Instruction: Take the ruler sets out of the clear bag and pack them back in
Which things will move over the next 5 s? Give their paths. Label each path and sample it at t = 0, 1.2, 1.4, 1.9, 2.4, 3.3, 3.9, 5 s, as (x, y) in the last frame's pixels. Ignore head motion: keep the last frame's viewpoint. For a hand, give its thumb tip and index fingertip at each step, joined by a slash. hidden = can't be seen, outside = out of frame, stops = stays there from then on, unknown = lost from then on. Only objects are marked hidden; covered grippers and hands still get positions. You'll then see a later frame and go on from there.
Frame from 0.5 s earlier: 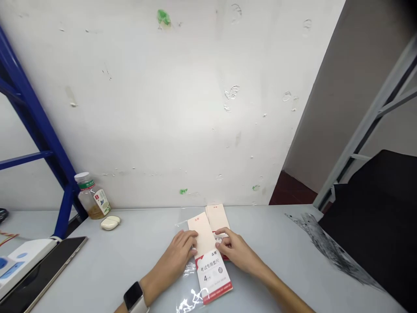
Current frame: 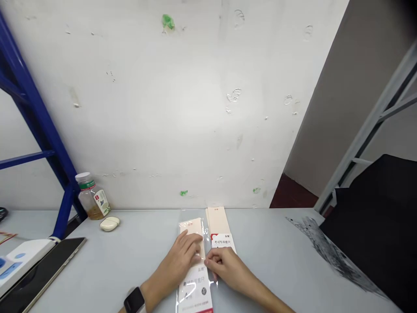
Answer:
red-labelled ruler set card: (194, 265) (154, 238) (154, 238) (154, 238) (154, 238) (154, 238) (154, 238) hidden
red-labelled ruler set card: (220, 233) (223, 232) (220, 234) (213, 250) (208, 256) (195, 255) (198, 249) (160, 237)
red-labelled ruler set card: hidden (213, 221) (213, 221) (213, 221) (213, 221) (213, 221) (213, 221) (221, 241)
clear plastic bag: (194, 264) (154, 240) (154, 240) (154, 240) (154, 240) (154, 240) (154, 240) hidden
clear plastic bag: hidden (191, 244) (190, 250) (192, 258) (189, 261) (194, 256) (198, 250) (160, 238)
left hand: (199, 254)/(200, 256) (186, 244)/(192, 236) (189, 243)/(192, 237) (191, 242)/(193, 246) (193, 247)/(196, 248) (197, 248)/(197, 252) (190, 237)/(185, 236) (165, 229)/(164, 227)
right hand: (206, 260)/(208, 271) (229, 248)/(229, 237) (227, 234)/(227, 223) (220, 246)/(218, 235) (216, 255)/(214, 235) (204, 256)/(210, 263) (210, 247)/(212, 256) (234, 259)/(230, 243)

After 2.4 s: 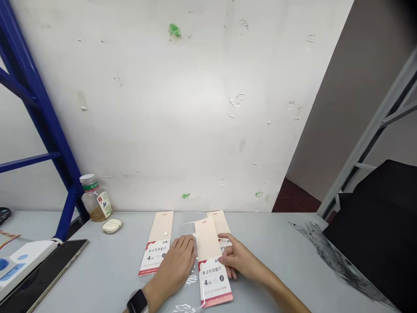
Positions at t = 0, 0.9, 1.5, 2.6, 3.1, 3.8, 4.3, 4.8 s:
red-labelled ruler set card: (212, 261) (199, 260) (202, 253) (163, 240) (154, 243) stops
red-labelled ruler set card: (221, 227) (221, 227) (221, 227) (225, 245) (224, 246) (217, 255) (214, 256) (211, 257)
clear plastic bag: (192, 265) (197, 260) (201, 254) (163, 242) (154, 244) stops
clear plastic bag: hidden hidden hidden (187, 249) (188, 252) (189, 258) (190, 259) (191, 262)
left hand: (195, 251)/(198, 253) (199, 252)/(200, 256) (192, 241)/(187, 240) (167, 232)/(166, 230) (189, 250)/(194, 239) (194, 249)/(197, 248) (195, 249)/(198, 247) (194, 251)/(199, 242)
right hand: (218, 260)/(216, 239) (206, 261)/(212, 268) (213, 252)/(215, 261) (236, 265)/(233, 248) (227, 243)/(228, 230) (222, 250)/(221, 236) (220, 249)/(219, 240) (217, 252)/(217, 241)

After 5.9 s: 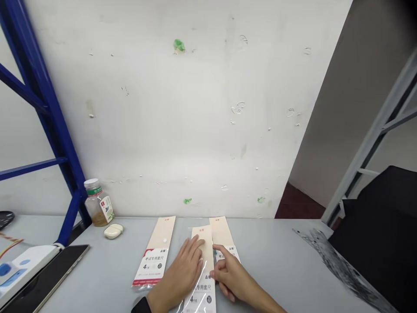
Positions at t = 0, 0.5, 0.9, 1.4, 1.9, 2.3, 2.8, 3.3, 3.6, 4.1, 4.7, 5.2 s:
red-labelled ruler set card: (203, 271) (209, 261) (209, 261) (207, 269) (181, 256) (163, 247) (156, 249) stops
teal-labelled ruler set card: (223, 237) (223, 237) (223, 237) (223, 237) (223, 237) (225, 250) (224, 265) (228, 264) (219, 266) (207, 270) (214, 262) (212, 259)
clear plastic bag: (199, 272) (204, 264) (204, 263) (207, 270) (182, 258) (164, 249) (156, 251) stops
clear plastic bag: hidden hidden hidden hidden (188, 256) (188, 256) (190, 266) (190, 268) (192, 271) (194, 270) (201, 267) (203, 261)
left hand: (202, 263)/(206, 259) (192, 247)/(188, 249) (196, 250)/(189, 251) (202, 261)/(188, 258) unknown
right hand: (210, 273)/(210, 249) (217, 257)/(220, 248) (217, 256)/(219, 252) (214, 257)/(219, 262) (229, 247)/(228, 249) (234, 271)/(233, 253) (236, 279)/(231, 255) (238, 267)/(239, 265) (224, 259)/(223, 241) (216, 269)/(214, 247) (224, 264)/(223, 239) (222, 259)/(222, 236)

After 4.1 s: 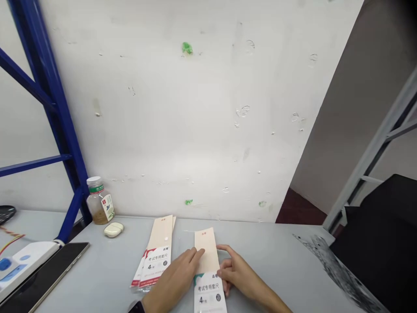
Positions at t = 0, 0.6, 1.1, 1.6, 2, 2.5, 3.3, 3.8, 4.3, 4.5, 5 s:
teal-labelled ruler set card: (208, 272) (215, 265) (213, 261) (209, 266) (206, 269) (170, 242) (189, 249) (203, 249) (202, 247) stops
clear plastic bag: (194, 271) (201, 269) (203, 263) (203, 267) (205, 269) (171, 244) (188, 251) (202, 251) (202, 249) stops
left hand: (195, 264)/(205, 254) (197, 261)/(201, 248) (197, 256)/(194, 250) (200, 258)/(198, 249) (199, 265)/(198, 254) (168, 232)/(167, 230) (183, 243)/(180, 241) (194, 242)/(193, 239) (194, 239)/(191, 233) (194, 237)/(193, 231) (184, 245)/(184, 226)
right hand: (216, 272)/(214, 249) (224, 267)/(223, 241) (223, 262)/(223, 238) (218, 267)/(217, 242) (217, 272)/(215, 245) (220, 260)/(218, 248) (219, 257)/(216, 247) (218, 259)/(217, 240) (223, 240)/(219, 229) (219, 229)/(215, 223) (223, 251)/(222, 232)

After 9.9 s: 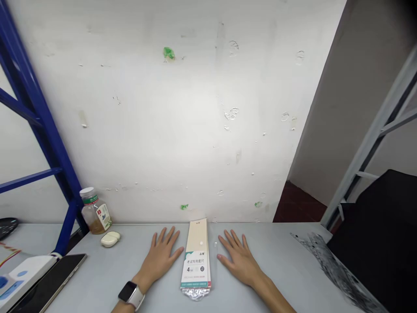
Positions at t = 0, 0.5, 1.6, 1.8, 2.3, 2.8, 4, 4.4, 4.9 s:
red-labelled ruler set card: hidden hidden hidden hidden (194, 262) (194, 262) (196, 250) (197, 253) (196, 257)
teal-labelled ruler set card: (197, 252) (197, 252) (198, 253) (200, 250) (205, 256) (236, 251) (233, 248) stops
clear plastic bag: (199, 254) (199, 254) (199, 255) (201, 252) (197, 258) (166, 261) (158, 261) stops

